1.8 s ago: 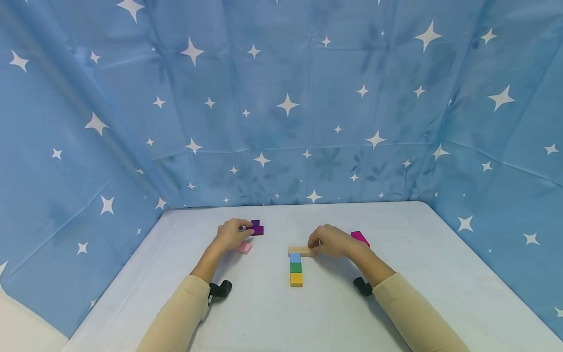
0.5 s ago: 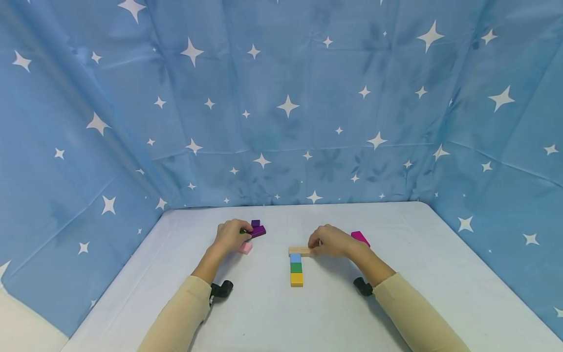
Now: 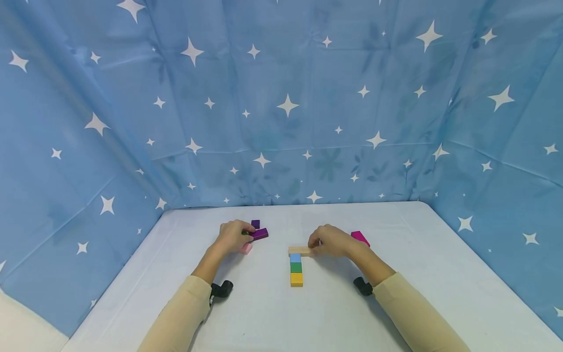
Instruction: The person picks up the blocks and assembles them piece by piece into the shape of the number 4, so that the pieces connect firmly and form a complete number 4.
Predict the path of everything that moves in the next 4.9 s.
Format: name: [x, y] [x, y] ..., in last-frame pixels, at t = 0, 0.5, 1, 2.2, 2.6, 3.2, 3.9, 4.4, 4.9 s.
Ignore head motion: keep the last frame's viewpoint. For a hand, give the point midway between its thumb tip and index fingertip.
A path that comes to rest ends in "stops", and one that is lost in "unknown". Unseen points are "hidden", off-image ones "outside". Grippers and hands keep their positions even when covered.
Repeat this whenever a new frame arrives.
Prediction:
long purple block: [259, 235] [262, 237] [268, 242] [275, 248] [278, 251] stops
left hand: [258, 234] [262, 238] [267, 243] [273, 250] [275, 252] stops

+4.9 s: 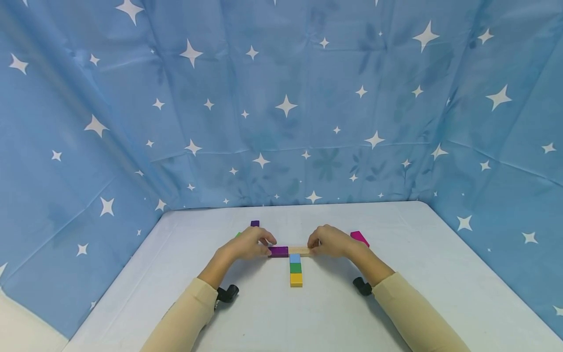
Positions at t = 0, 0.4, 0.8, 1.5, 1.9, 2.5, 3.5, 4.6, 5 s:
small lime green block: [241, 236] [241, 236] [241, 236] [241, 236] [241, 236] [243, 238] [252, 242] [259, 247] [261, 247]
left hand: [277, 249] [269, 239] [262, 234] [255, 232] [250, 232] [249, 236] [259, 239] [266, 246] [268, 247]

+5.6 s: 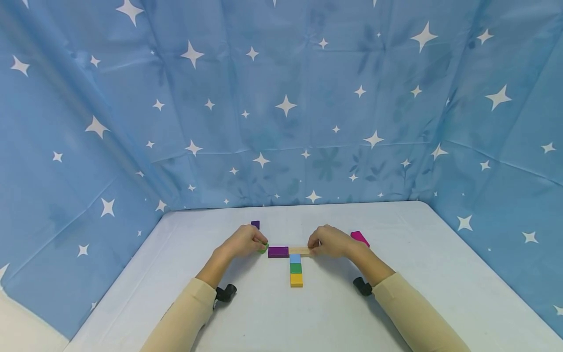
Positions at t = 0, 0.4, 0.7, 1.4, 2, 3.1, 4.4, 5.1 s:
light pink block: [244, 249] [244, 249] [244, 249] [244, 249] [244, 249] [243, 248] [248, 241] [259, 236]
left hand: [271, 247] [272, 247] [271, 247] [272, 246] [265, 241] [252, 249] [254, 238] [265, 234]

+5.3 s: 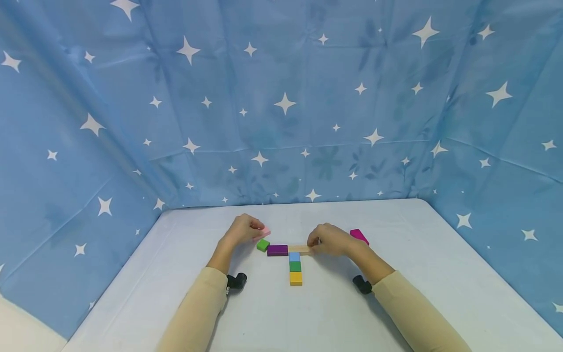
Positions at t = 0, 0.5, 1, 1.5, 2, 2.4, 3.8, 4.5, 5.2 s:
left hand: [268, 231] [272, 228] [273, 231] [275, 232] [277, 233] [278, 233] [278, 234] [263, 220] [260, 225]

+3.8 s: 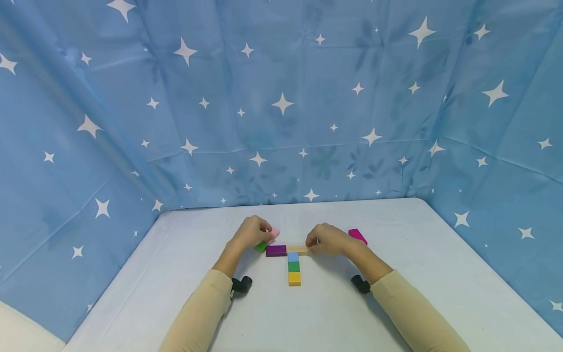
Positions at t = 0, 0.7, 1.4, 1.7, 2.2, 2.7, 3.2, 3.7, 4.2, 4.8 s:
small dark purple block: [253, 222] [253, 222] [253, 225] [254, 225] [259, 224] [266, 223] [270, 223] [277, 225] stops
left hand: [277, 234] [261, 220] [258, 225] [259, 225] [264, 223] [271, 221] [276, 221] [283, 223] stops

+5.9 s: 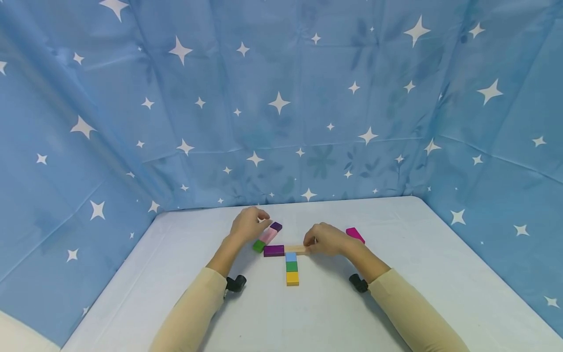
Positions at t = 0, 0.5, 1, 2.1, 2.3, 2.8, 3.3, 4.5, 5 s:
magenta block: [355, 235] [355, 235] [355, 235] [355, 235] [355, 235] [355, 235] [356, 238] [343, 242] [339, 243]
left hand: [275, 221] [277, 237] [280, 252] stops
right hand: [309, 251] [309, 251] [310, 251] [321, 232] [326, 230] [341, 230] [350, 233] [344, 239] [338, 239]

